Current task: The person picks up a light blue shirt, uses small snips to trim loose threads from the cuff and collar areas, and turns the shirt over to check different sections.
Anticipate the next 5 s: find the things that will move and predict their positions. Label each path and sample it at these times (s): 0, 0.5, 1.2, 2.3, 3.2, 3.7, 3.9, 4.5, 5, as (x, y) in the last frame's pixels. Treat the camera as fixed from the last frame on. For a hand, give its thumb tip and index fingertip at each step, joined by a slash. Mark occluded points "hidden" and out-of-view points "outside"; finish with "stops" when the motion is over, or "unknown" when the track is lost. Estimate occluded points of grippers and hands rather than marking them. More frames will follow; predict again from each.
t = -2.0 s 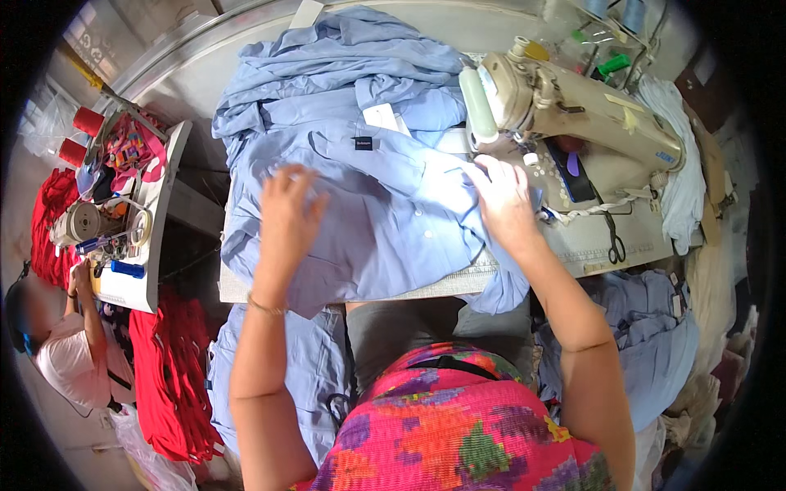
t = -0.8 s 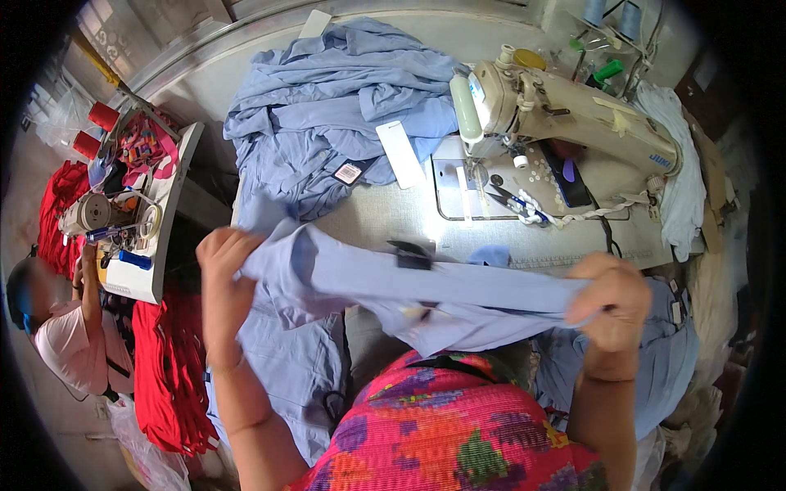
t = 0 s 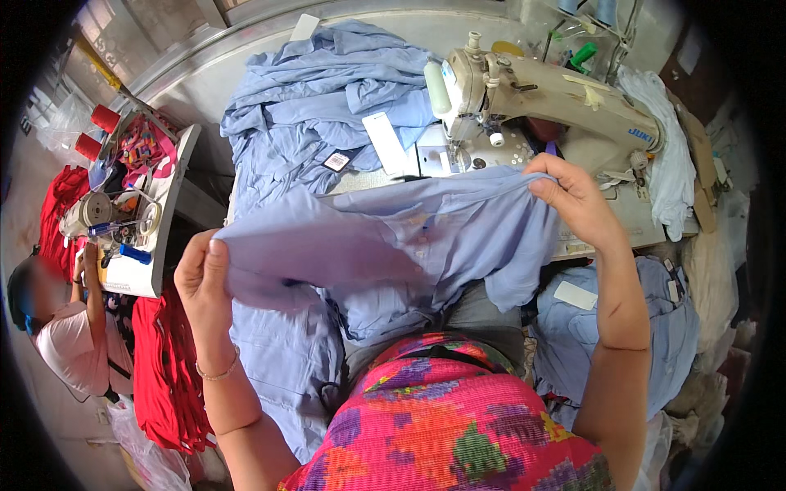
light blue button shirt: (393, 245) (365, 222) (364, 221) (366, 226) (350, 242) (359, 237) (364, 230) (370, 226) (354, 239)
left hand: (217, 238)/(227, 234) (270, 148)/(271, 150) (380, 224)/(373, 203) (371, 180)/(370, 182) (375, 174)/(380, 178) (213, 243)/(221, 244) (226, 252)/(239, 250) (341, 242)/(337, 226) (220, 223)/(209, 211)
right hand: (531, 186)/(527, 186) (440, 167)/(426, 163) (403, 185)/(394, 167) (397, 180)/(387, 172) (389, 195)/(396, 195) (393, 179)/(397, 178) (389, 182)/(392, 181) (398, 177)/(386, 170) (384, 199)/(371, 187)

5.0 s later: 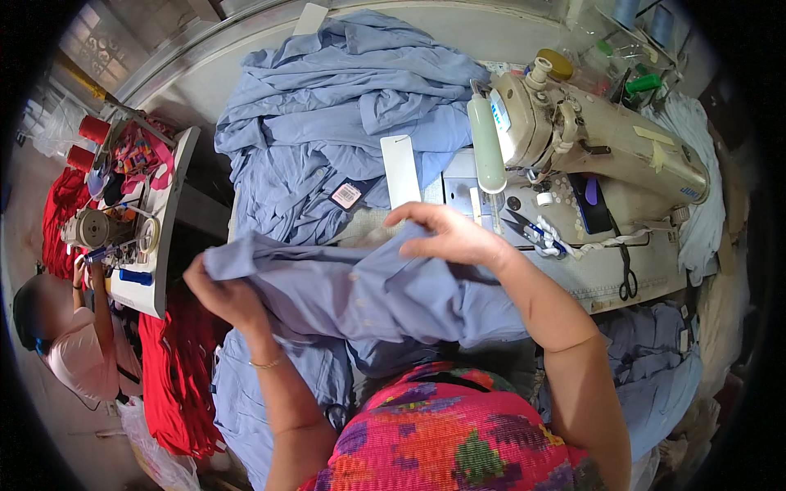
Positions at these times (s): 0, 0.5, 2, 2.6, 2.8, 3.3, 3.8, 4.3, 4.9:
light blue button shirt: (368, 292) (337, 206) (348, 207) (341, 203) (340, 201) (340, 200) (340, 201) (343, 203) (347, 196)
small thread snips: (531, 231) (531, 231) (531, 231) (531, 231) (531, 231) (531, 231) (531, 231) (527, 227) (509, 245)
left hand: (218, 263)/(204, 253) (364, 84)/(370, 49) (424, 280)/(418, 248) (411, 277)/(405, 265) (395, 255)/(405, 247) (402, 261)/(411, 246) (406, 252)/(410, 233) (417, 245)/(419, 226) (439, 236)/(440, 215)
right hand: (405, 248)/(390, 229) (427, 238)/(420, 226) (411, 314)/(409, 291) (443, 252)/(417, 219) (436, 240)/(410, 208) (428, 256)/(421, 224) (442, 255)/(424, 231) (535, 240)/(525, 220) (511, 251)/(510, 240)

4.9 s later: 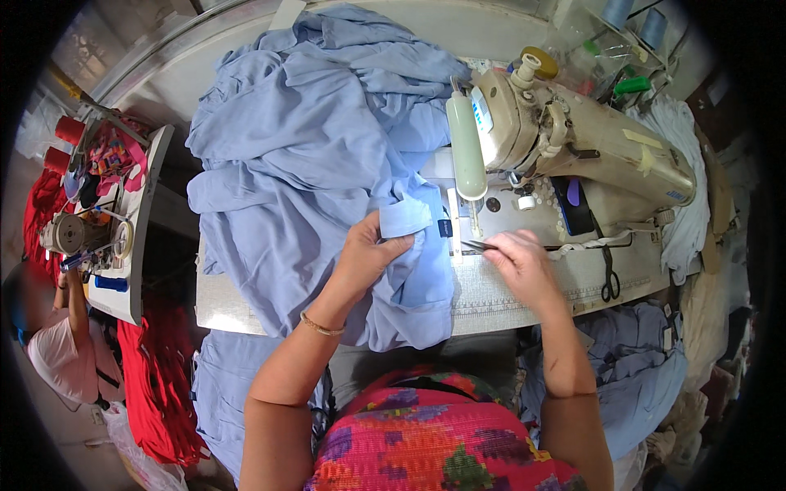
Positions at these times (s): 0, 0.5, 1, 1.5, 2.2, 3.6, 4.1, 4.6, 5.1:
small thread snips: (486, 248) (445, 245) (444, 246) (442, 247) (437, 251) (441, 250) (440, 252) (444, 247) (445, 229)
left hand: (412, 239)/(414, 217) (415, 238)/(415, 218) (416, 238)/(415, 218) (414, 240)/(414, 218) (413, 242)/(413, 219) (413, 238)/(410, 219) (411, 238)/(410, 220) (407, 246)/(415, 217) (411, 259)/(422, 226)
right hand: (488, 253)/(487, 242) (446, 253)/(445, 237) (446, 256)/(446, 239) (437, 255)/(436, 239) (429, 257)/(435, 247) (432, 255)/(440, 245) (427, 258)/(436, 247) (431, 253)/(439, 239) (428, 241)/(427, 205)

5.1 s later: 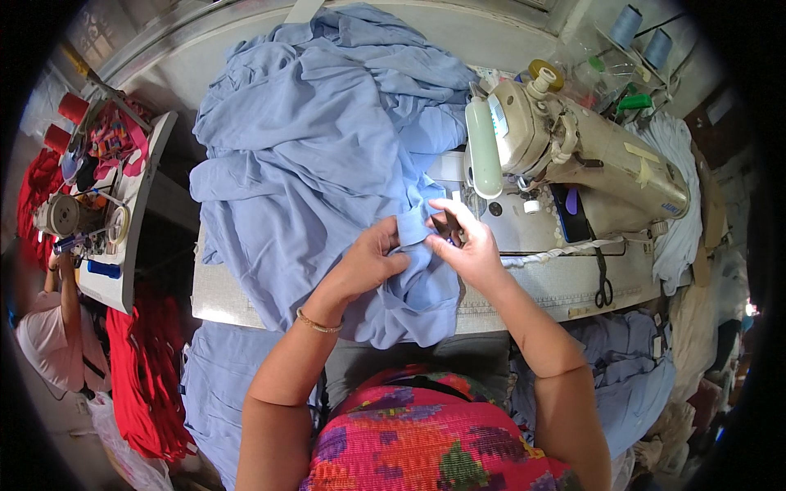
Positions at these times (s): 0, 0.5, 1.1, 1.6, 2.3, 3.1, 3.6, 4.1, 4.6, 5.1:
small thread snips: (452, 228) (455, 220) (421, 226) (455, 233) (448, 253) (446, 254) (444, 253) (449, 256) (441, 254) (440, 254)
left hand: (415, 257)/(426, 226) (409, 237)/(413, 243) (421, 259)/(420, 258) (418, 240)/(420, 243) (415, 240)/(417, 245) (419, 243)/(424, 241) stops
right hand: (432, 241)/(432, 206) (435, 229)/(436, 209) (421, 229)/(413, 206) (433, 248)/(434, 217) (447, 262)/(450, 246) (440, 261)/(443, 248) (440, 262)/(444, 247) (436, 261)/(440, 252) stops

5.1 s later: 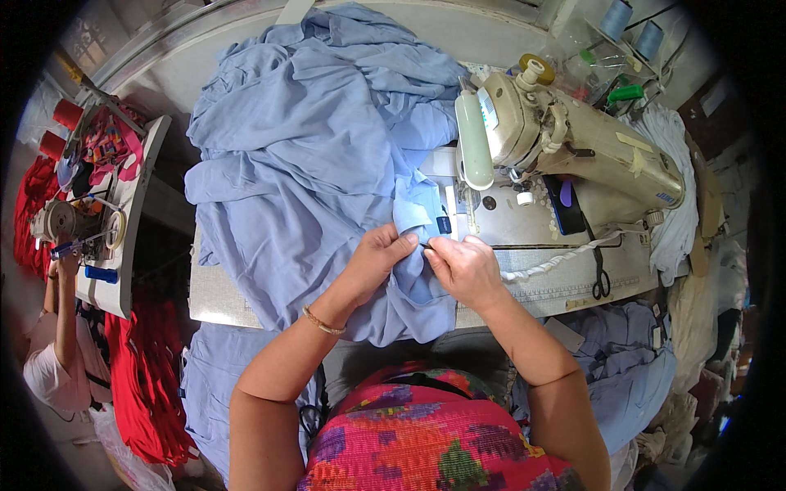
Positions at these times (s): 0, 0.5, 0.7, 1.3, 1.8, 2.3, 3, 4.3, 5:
small thread snips: (435, 249) (437, 249) (437, 250) (488, 246) (524, 244) (524, 244) (524, 244) hidden (439, 244)
left hand: (416, 238)/(423, 238) (417, 238)/(424, 235) (416, 238)/(423, 235) (416, 256)/(424, 247) (439, 284)/(440, 257) (411, 264)/(407, 251) (412, 262)/(405, 242) (362, 236)/(379, 234) (373, 238)/(387, 238)
right hand: (428, 255)/(436, 251) (431, 255)/(440, 251) (430, 255)/(439, 251) (501, 245)/(497, 225) (432, 254)/(422, 257) (449, 235)/(432, 221) (436, 245)/(433, 213) (508, 248)/(501, 231) (436, 253)/(438, 239)

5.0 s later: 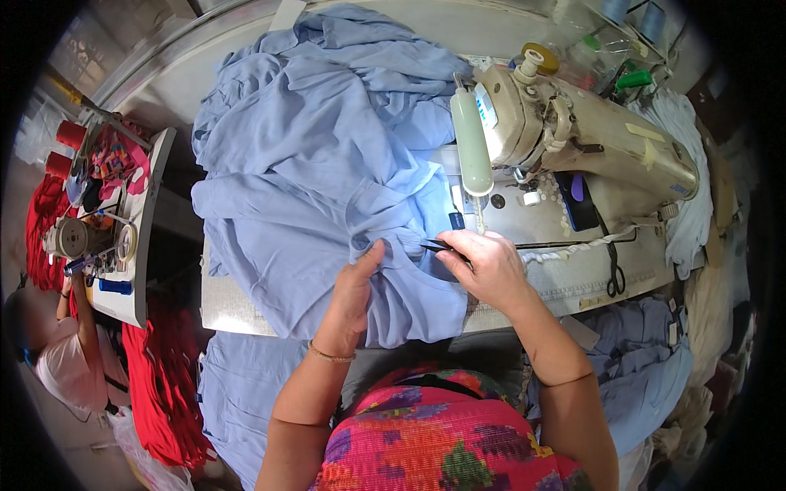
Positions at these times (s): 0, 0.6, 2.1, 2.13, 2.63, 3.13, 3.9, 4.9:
left hand: (379, 243)/(394, 242) (397, 250)/(398, 239) (407, 254)/(409, 223) (407, 254)/(410, 222) (406, 258)/(411, 229) (418, 242)/(412, 229) (414, 245)/(403, 223) (418, 248)/(401, 226)
right hand: (443, 256)/(444, 241) (440, 258)/(440, 243) (437, 255)/(442, 244) (437, 256)/(442, 244) (437, 248)/(444, 235) (432, 246)/(431, 225) (447, 259)/(448, 246) (443, 254)/(447, 242)

